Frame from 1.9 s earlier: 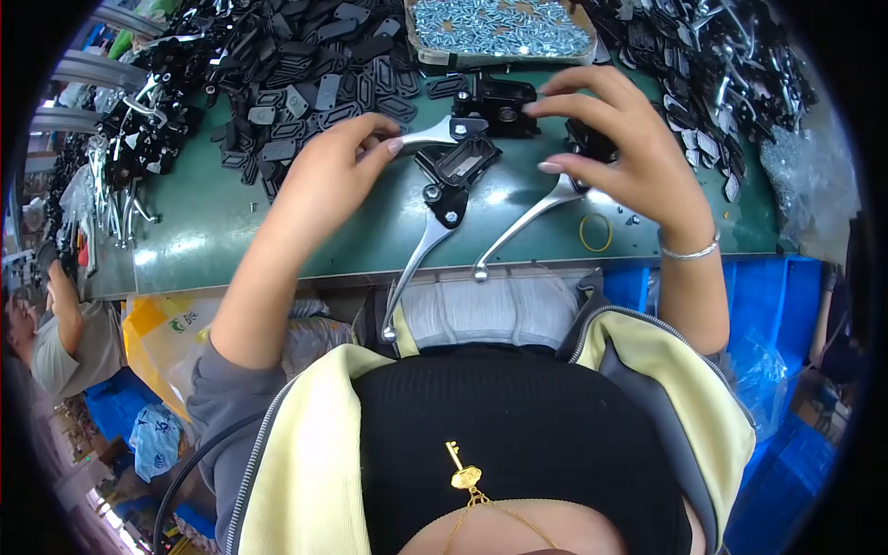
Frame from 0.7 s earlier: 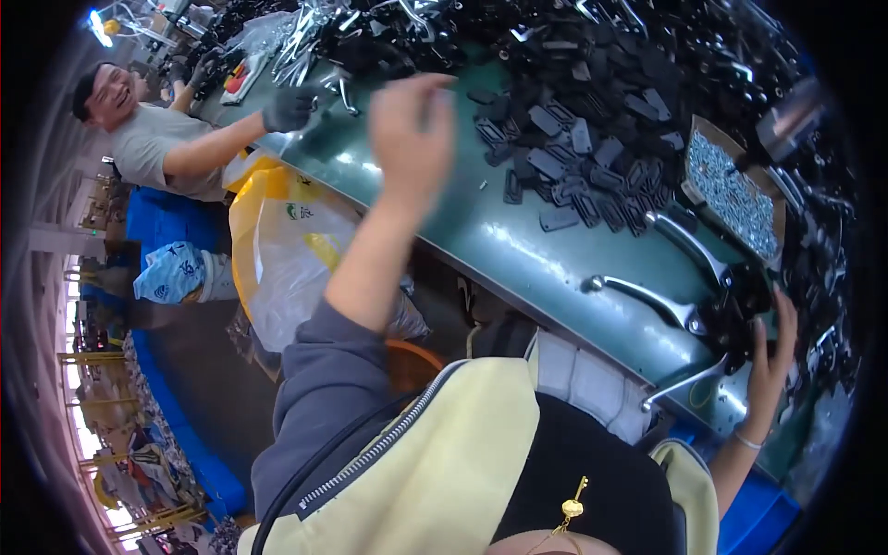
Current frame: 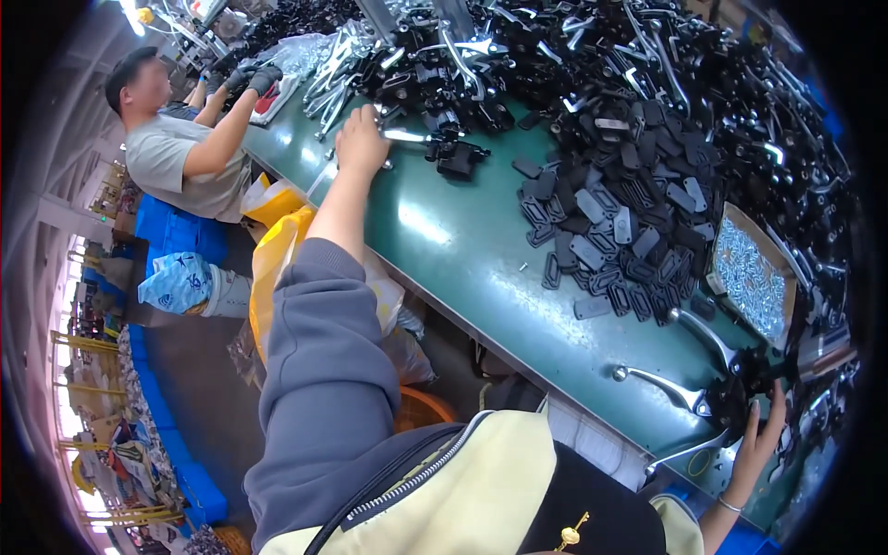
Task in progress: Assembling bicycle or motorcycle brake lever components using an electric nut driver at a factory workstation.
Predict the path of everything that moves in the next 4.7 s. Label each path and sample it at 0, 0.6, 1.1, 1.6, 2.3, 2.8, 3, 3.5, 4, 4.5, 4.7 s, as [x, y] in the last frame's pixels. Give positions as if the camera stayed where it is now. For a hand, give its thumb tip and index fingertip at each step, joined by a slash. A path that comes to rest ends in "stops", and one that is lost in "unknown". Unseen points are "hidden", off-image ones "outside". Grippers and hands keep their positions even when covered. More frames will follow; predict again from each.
silver brake lever with black reservoir: [431, 142] [432, 142] [634, 318] [636, 348] [642, 355] stops
silver brake lever with black reservoir: [337, 155] [352, 139] [533, 266] [564, 292] [592, 315] stops
black rubber gasket: hidden hidden hidden hidden hidden [610, 265] [586, 259] [689, 374] [700, 383] [680, 382] [673, 381]
black reservoir lid: hidden hidden hidden hidden hidden hidden [785, 427] [758, 403] [688, 355] [662, 352] [661, 356]
left hand: [387, 132]/[373, 106] [350, 166]/[340, 177] [523, 300]/[522, 301] [544, 298]/[575, 281] [591, 302]/[613, 288] [604, 277]/[623, 265] [570, 259]/[584, 246] [675, 375]/[699, 346] [688, 383]/[705, 363] [676, 388]/[684, 355] [668, 393]/[673, 355]
right hand: [760, 406]/[776, 383] [748, 387]/[764, 353] [664, 365]/[688, 324] [670, 376]/[680, 340] [708, 449]/[723, 416] [738, 481]/[757, 460] [787, 432]/[797, 416] [767, 427]/[775, 402] [714, 392]/[720, 364] [684, 387]/[689, 363] [677, 391]/[685, 368]

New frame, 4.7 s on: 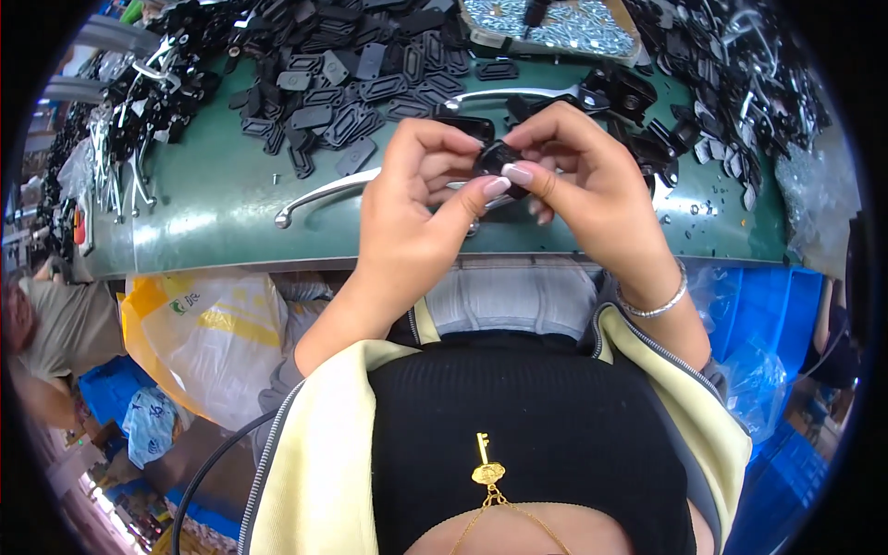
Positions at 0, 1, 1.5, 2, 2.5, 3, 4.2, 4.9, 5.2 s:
black rubber gasket: [497, 169] [446, 126] [451, 128] [426, 145] hidden hidden hidden hidden hidden
black reservoir lid: [499, 160] [449, 119] [454, 122] [428, 139] [450, 128] stops
black rubber gasket: hidden hidden hidden hidden hidden [291, 124] [499, 139] [527, 125] [545, 108]
black reservoir lid: hidden hidden hidden hidden hidden [722, 114] [538, 126] [532, 114] [548, 100]
left hand: [498, 186]/[470, 142] [456, 151]/[443, 98] [453, 159]/[438, 114] [443, 161]/[427, 124] [285, 131]/[282, 110] [298, 129]/[289, 111] [490, 144]/[494, 84] [484, 139]/[474, 72] [338, 116]/[335, 89]
right hand: [513, 176]/[504, 147] [467, 118]/[476, 110] [461, 109]/[470, 110] [447, 129]/[461, 121] [694, 91]/[701, 85] [716, 117]/[723, 101] [540, 126]/[525, 105] [543, 118]/[528, 99] [549, 85]/[546, 86]

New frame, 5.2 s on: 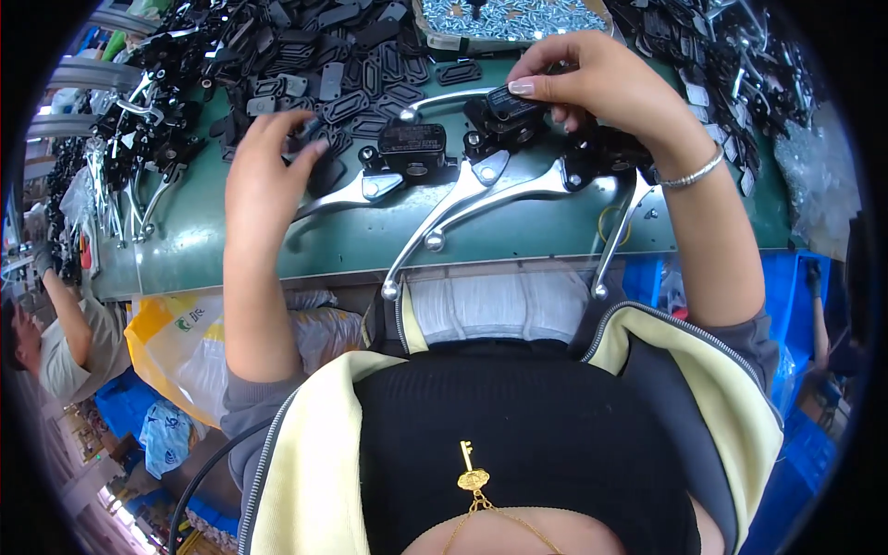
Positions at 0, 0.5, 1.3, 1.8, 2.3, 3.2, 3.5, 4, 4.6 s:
black rubber gasket: hidden [325, 148] [295, 124] [438, 94] [503, 127] hidden hidden hidden hidden
black reservoir lid: hidden hidden [716, 110] [619, 100] [517, 113] [618, 131] [620, 130] [610, 146] [614, 166]
black rubber gasket: hidden hidden hidden hidden hidden [303, 123] [288, 129] [271, 136] [391, 136]
left hand: [311, 137]/[305, 110] [319, 161]/[306, 135] [286, 122]/[272, 129] [413, 119]/[381, 108] [473, 130]/[437, 114] [313, 145]/[310, 107] [295, 144]/[291, 107] [280, 146]/[271, 122] [381, 143]/[384, 117]
right hand: [517, 83]/[516, 83] [531, 97]/[527, 84] [717, 117]/[708, 95] [641, 129]/[634, 57] [527, 110]/[525, 76] [628, 123]/[622, 113] [630, 119]/[624, 112] [617, 124]/[617, 122] [618, 157]/[619, 149]

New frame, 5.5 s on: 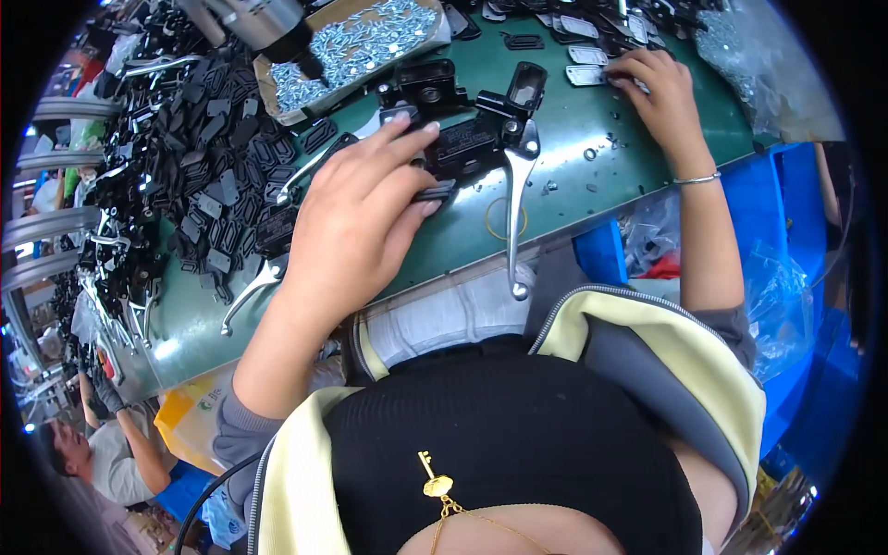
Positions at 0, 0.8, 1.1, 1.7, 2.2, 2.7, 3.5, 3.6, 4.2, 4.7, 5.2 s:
black reservoir lid: [620, 75] [414, 188] [407, 194] [528, 51] [522, 86] [501, 89] stops
black rubber gasket: hidden hidden hidden hidden [231, 234] [213, 249] [383, 236] [385, 235] [388, 214] [398, 66] hidden
black reservoir lid: hidden hidden hidden hidden hidden [587, 75] [388, 205] [391, 204] [386, 208] [394, 60] [421, 93]
left hand: [411, 206]/[422, 181] [405, 196]/[408, 148] [408, 195]/[389, 127] [210, 231]/[204, 201] [240, 245]/[227, 216] [223, 255]/[215, 239] [381, 251]/[359, 205] [379, 255]/[361, 195] [365, 225]/[360, 168] [399, 96]/[394, 41] [402, 112]/[396, 82]
right hand: [627, 78]/[617, 57] [440, 179]/[430, 139] [440, 190]/[424, 160] [548, 46]/[539, 26] [525, 74]/[519, 62] [586, 62]/[583, 45] [393, 221]/[377, 187] [394, 207]/[382, 177] [402, 217]/[373, 196] [420, 49]/[415, 35] [419, 76]/[428, 75]

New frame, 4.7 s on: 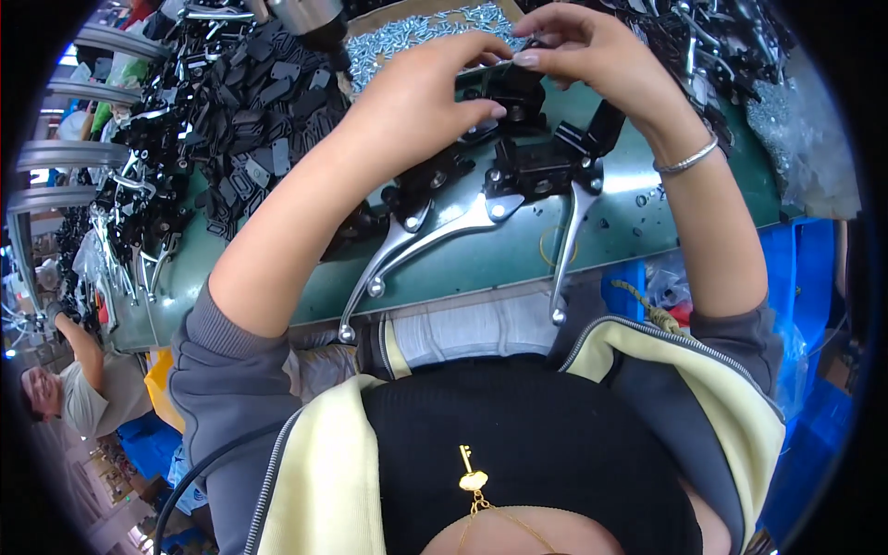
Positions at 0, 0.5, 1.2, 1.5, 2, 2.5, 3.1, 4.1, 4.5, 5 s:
black reservoir lid: [497, 65] [511, 104] [512, 95] stops
small silver screw: hidden hidden hidden hidden [376, 92] [360, 141] [392, 178] [408, 182] [389, 180] [396, 191]
small silver screw: hidden hidden hidden hidden [421, 80] [403, 152] [411, 153] [404, 150] [412, 151] [419, 157]
left hand: [493, 102]/[503, 48] [488, 117]/[489, 86] [406, 60]/[415, 29] [405, 88]/[405, 72] [365, 85]/[367, 75] [358, 138]/[353, 128] [393, 189]/[382, 170] [404, 188]/[399, 173] [378, 176]/[380, 166] [391, 188]/[398, 179]
right hand: [521, 62]/[514, 46] [510, 87]/[516, 88] [535, 32]/[514, 16] [473, 50]/[461, 36] [437, 72]/[437, 65] [435, 162]/[417, 148] [432, 156]/[432, 144] [427, 145]/[439, 143] [433, 145]/[437, 145] [440, 144]/[435, 143]

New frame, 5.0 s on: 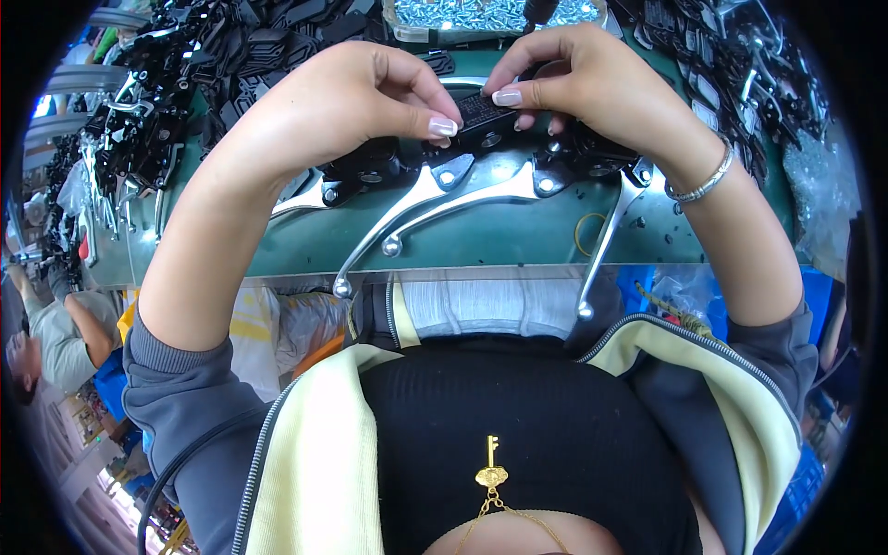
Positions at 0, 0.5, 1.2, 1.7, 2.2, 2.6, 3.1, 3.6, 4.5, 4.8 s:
left hand: [440, 129]/[446, 121] [445, 131]/[447, 123] [457, 131]/[452, 108] [465, 133]/[453, 110] [469, 123]/[455, 107] [347, 20]/[341, 19] [452, 5]/outside outside [358, 144]/[372, 139] [360, 141]/[375, 139]
right hand: [502, 92]/[493, 92] [502, 99]/[488, 94] [486, 99]/[472, 90] [495, 87]/[486, 90] [494, 87]/[500, 82] outside [499, 4]/outside outside outside [637, 20]/[636, 9]

